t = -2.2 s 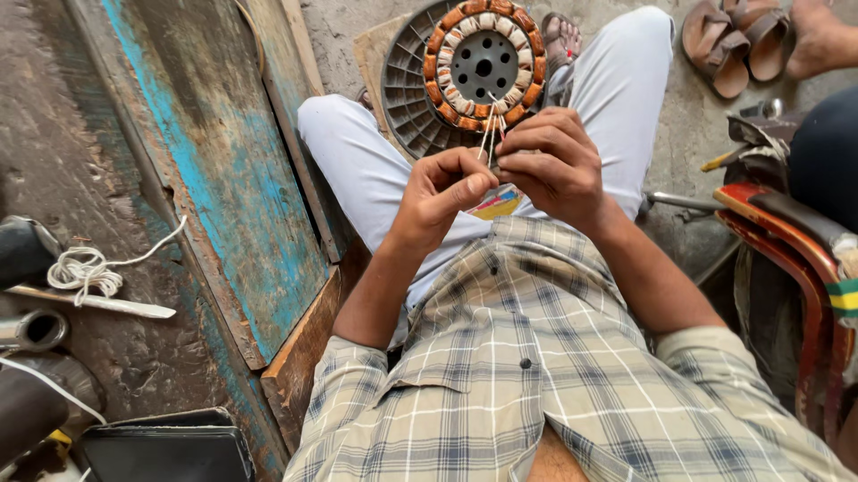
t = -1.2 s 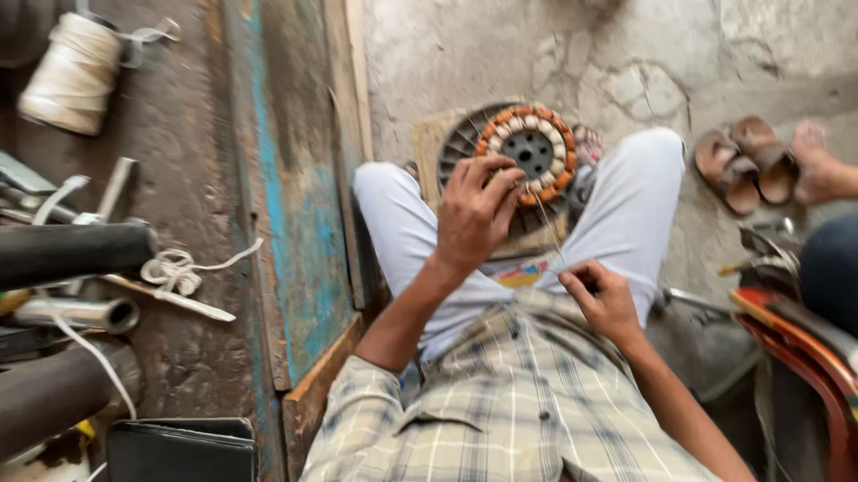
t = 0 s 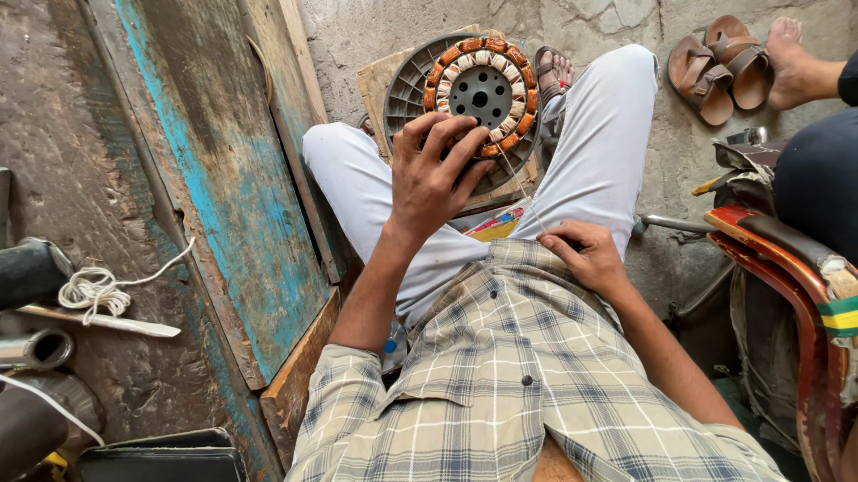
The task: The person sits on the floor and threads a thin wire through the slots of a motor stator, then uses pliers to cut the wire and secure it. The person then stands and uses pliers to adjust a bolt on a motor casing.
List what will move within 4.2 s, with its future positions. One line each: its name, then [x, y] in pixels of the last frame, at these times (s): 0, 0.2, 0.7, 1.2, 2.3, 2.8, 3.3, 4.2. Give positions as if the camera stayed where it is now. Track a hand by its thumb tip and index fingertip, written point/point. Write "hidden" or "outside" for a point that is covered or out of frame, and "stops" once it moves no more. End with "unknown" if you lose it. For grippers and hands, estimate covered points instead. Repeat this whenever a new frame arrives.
round motor stator with copper coils: [480, 98] [491, 102] [506, 110] [519, 119] [530, 118] [534, 112] [525, 123] [525, 123]
white binding thread with thin wire needle: [521, 189] [531, 194] [553, 199] [549, 202] [567, 197] [566, 188] [537, 188] [515, 189]
left hand: [491, 163]/[484, 131] [501, 169]/[500, 135] [512, 172]/[520, 151] [527, 180]/[523, 153] [535, 179]/[530, 151] [537, 175]/[540, 143] [548, 237]/[545, 226] [538, 226]/[540, 211]
right hand: [545, 241]/[542, 235] [555, 248]/[552, 242] [591, 264]/[582, 264] [635, 271]/[603, 285] [622, 264]/[604, 273] [606, 266]/[600, 271] [673, 254]/[653, 249] [542, 227]/[548, 213]

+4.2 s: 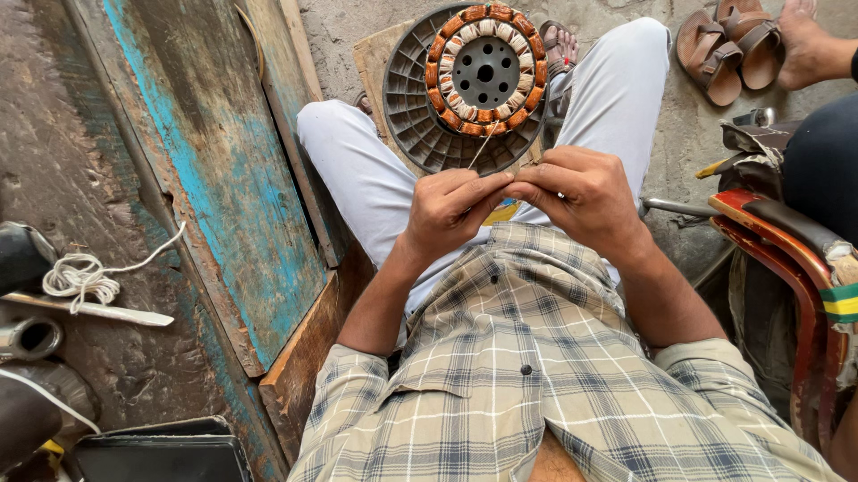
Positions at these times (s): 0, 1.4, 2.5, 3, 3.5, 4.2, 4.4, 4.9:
round motor stator with copper coils: [485, 72] [485, 72] [491, 80] [492, 82] [499, 84] [502, 76] stops
white binding thread with thin wire needle: [480, 150] [507, 151] [506, 106] [508, 105] [517, 125] [502, 139] [524, 141] [529, 178]
left hand: [506, 192]/[507, 174] [497, 176]/[498, 171] [491, 150]/[486, 130] [493, 150]/[489, 128] [519, 147]/[524, 126] [480, 156]/[496, 154] [486, 142]/[482, 116] [497, 130]/[495, 117]
right hand: [509, 193]/[516, 177] [512, 79]/[530, 85] [511, 63]/[522, 58] [503, 69]/[511, 61] [497, 95]/[509, 81] [508, 168]/[521, 163] [557, 177]/[563, 168] [566, 255]/[562, 252]

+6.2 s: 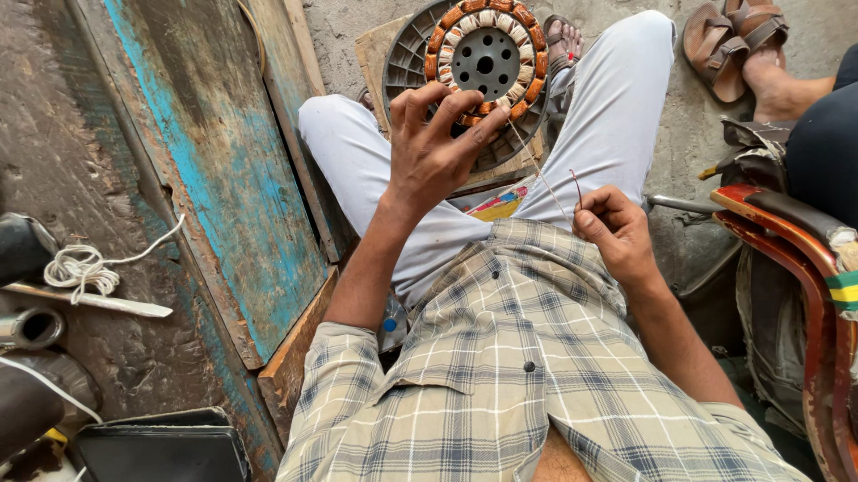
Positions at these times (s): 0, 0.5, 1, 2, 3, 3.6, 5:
round motor stator with copper coils: [485, 64] [487, 63] [485, 52] [466, 57] [466, 57] [466, 57] [475, 38]
white binding thread with thin wire needle: [540, 173] [538, 172] [542, 170] [496, 194] [469, 131] [452, 113] [493, 73]
left hand: [486, 125]/[505, 111] [495, 132]/[492, 106] [497, 124]/[488, 94] [485, 196]/[473, 143] [477, 169]/[476, 161] [470, 162]/[463, 139] [483, 118]/[470, 86]
right hand: [582, 215]/[582, 213] [597, 257]/[596, 249] [600, 316]/[606, 306] [561, 162]/[559, 144] [500, 144]/[526, 142] [477, 30]/[499, 32] [469, 30]/[485, 6]

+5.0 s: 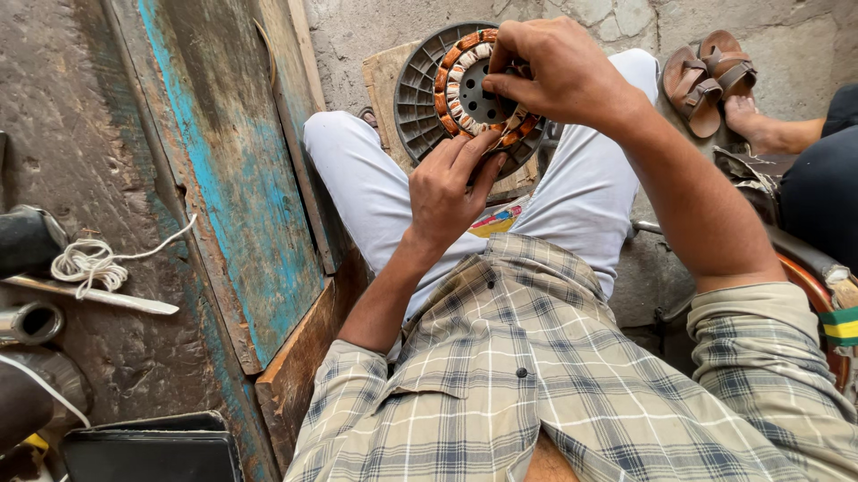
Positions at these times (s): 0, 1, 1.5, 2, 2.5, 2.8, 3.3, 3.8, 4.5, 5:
round motor stator with copper coils: [492, 88] [504, 85] [513, 88] [508, 83] [508, 83] [508, 83] [504, 76] stops
white binding thread with thin wire needle: [511, 120] [539, 105] [531, 108] [528, 120] [521, 131] [550, 146] [543, 178] [578, 173] [581, 167] [567, 184]
left hand: [501, 157]/[492, 131] [545, 133]/[538, 120] [522, 145]/[522, 128] [531, 147]/[530, 134] [501, 153]/[504, 140] [507, 124]/[510, 108] [513, 114]/[515, 103] [519, 141]/[519, 109] [507, 142]/[522, 116] [519, 143]/[519, 114]
right hand: [490, 83]/[505, 65] [508, 73]/[518, 52] [514, 90]/[517, 68] [521, 96]/[526, 68] [539, 165]/[549, 159] [591, 175]/[590, 162] [568, 246]/[565, 239] [677, 229]/[668, 222] [699, 213]/[690, 208] [633, 242]/[626, 235]

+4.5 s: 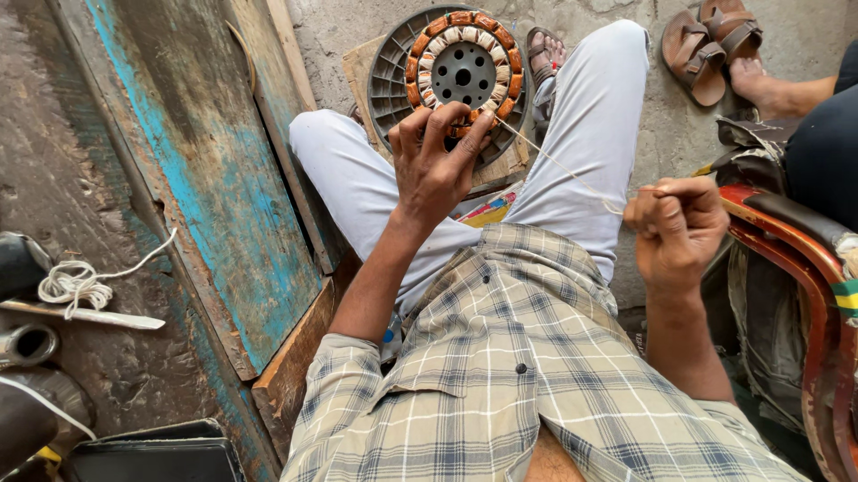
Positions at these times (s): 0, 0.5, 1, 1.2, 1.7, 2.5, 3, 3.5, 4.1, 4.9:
round motor stator with copper coils: [464, 76] [468, 79] [480, 69] [469, 67] [447, 59] [447, 59] [444, 51] [447, 55] stops
white binding thread with thin wire needle: [554, 163] [543, 179] [546, 183] [529, 179] [520, 166] [459, 111] [484, 107] [499, 104] [506, 91] [513, 96]
left hand: [478, 142]/[488, 117] [490, 143]/[485, 114] [482, 134]/[493, 109] [473, 130]/[483, 106] [506, 249]/[506, 217] [435, 111]/[423, 107] [452, 116]/[432, 79] [455, 118]/[435, 84] [456, 122]/[436, 88] [456, 127]/[438, 95]
right hand: [672, 204]/[664, 199] [611, 234]/[605, 228] [622, 254]/[620, 245] [602, 251]/[598, 242] [538, 231]/[547, 222] [465, 114]/[478, 112] [470, 57]/[484, 58] [453, 31]/[453, 20] [452, 43]/[450, 37] [461, 44]/[465, 18]

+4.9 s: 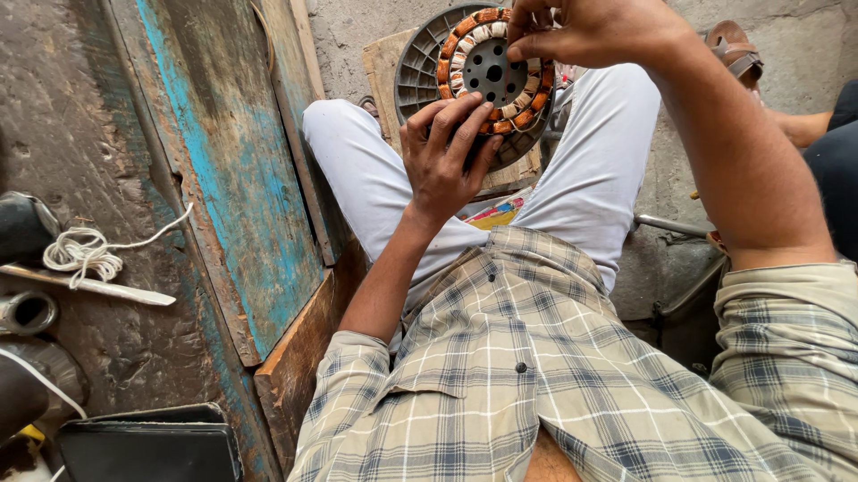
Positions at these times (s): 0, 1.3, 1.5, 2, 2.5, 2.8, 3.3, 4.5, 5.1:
white binding thread with thin wire needle: [554, 111] [558, 97] [552, 99] [554, 98] [559, 100] [557, 102] [554, 104] hidden [539, 130]
left hand: [500, 136]/[489, 104] [501, 138]/[491, 107] [504, 138]/[492, 107] [501, 138]/[490, 107] [503, 140]/[493, 110] [503, 141]/[491, 110] [501, 139]/[490, 109] [533, 140]/[529, 125] [517, 152]/[522, 137]
right hand: [510, 57]/[514, 33] [519, 70]/[528, 58] [502, 67]/[505, 48] [497, 67]/[495, 55] [504, 67]/[500, 56] [501, 67]/[498, 54] [497, 66]/[494, 54] [521, 99]/[511, 71] [551, 174]/[534, 159]

